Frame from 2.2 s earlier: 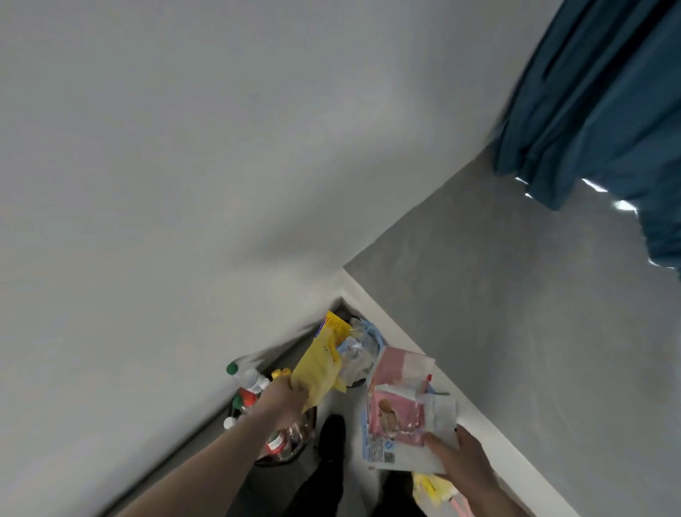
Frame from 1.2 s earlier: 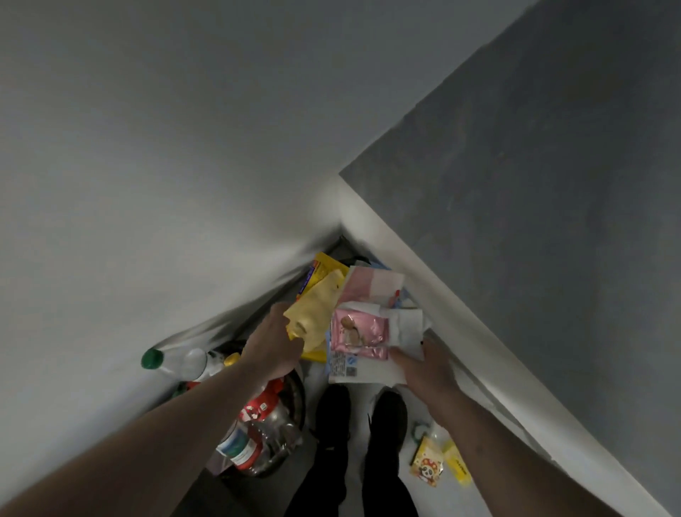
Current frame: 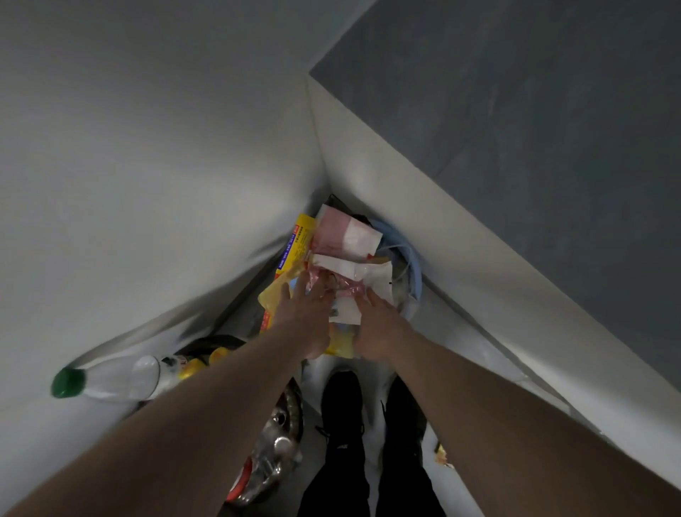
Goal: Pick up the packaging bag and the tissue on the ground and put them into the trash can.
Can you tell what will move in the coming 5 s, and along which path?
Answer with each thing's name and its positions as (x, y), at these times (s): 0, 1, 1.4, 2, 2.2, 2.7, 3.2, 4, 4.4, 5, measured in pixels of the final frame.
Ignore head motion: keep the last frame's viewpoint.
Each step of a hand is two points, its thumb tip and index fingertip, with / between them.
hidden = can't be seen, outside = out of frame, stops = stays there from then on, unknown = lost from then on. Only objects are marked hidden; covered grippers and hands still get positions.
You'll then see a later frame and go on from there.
pale yellow packaging bag: (276, 292) (283, 306) stops
yellow packaging bag with small wrappers: (494, 441) (494, 441) (494, 441) (494, 441) (494, 441) (494, 441) (513, 440) (487, 496) (488, 502) (487, 458)
white tissue with clear wrapper and pink strip: (477, 408) (477, 408) (477, 408) (477, 408) (477, 408) (477, 408) (477, 408) (479, 404) (518, 426) (450, 383)
left hand: (319, 329)/(334, 282) (359, 481)/(368, 429) outside/(411, 511) outside outside (520, 467)/(466, 423) (493, 463)/(490, 453) (476, 514)/(460, 492) (466, 513)/(460, 491) (468, 459)/(465, 451)
right hand: (352, 332)/(358, 284) outside/(533, 498) outside outside outside (549, 498)/(573, 464) (549, 481)/(551, 483) (503, 449)/(536, 426) (553, 476)/(555, 462) (485, 424)/(489, 401)

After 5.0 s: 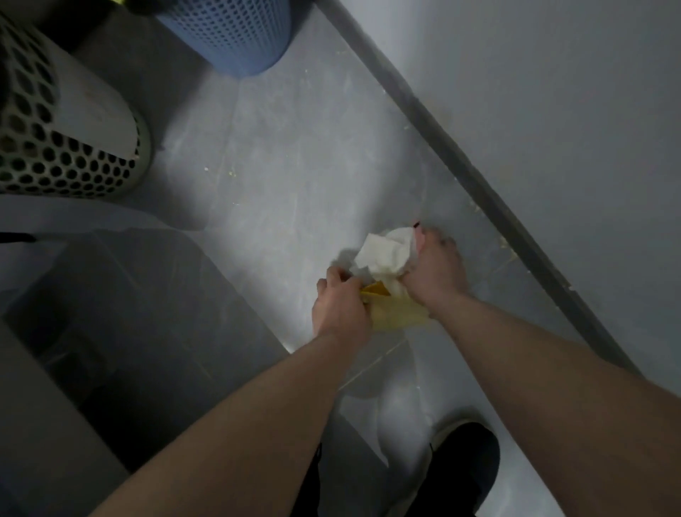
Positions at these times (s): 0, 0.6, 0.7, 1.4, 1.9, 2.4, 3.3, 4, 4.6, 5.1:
yellow packaging bag with small wrappers: (392, 309) (343, 390) (324, 436) hidden hidden hidden hidden hidden outside outside
white tissue with clear wrapper and pink strip: (386, 254) (494, 306) (519, 314) hidden hidden hidden hidden outside outside outside
left hand: (362, 303)/(363, 296) (279, 417)/(286, 384) (242, 476)/(246, 438) unknown
right hand: (400, 266)/(415, 239) (569, 363)/(579, 341) (676, 420)/outside unknown

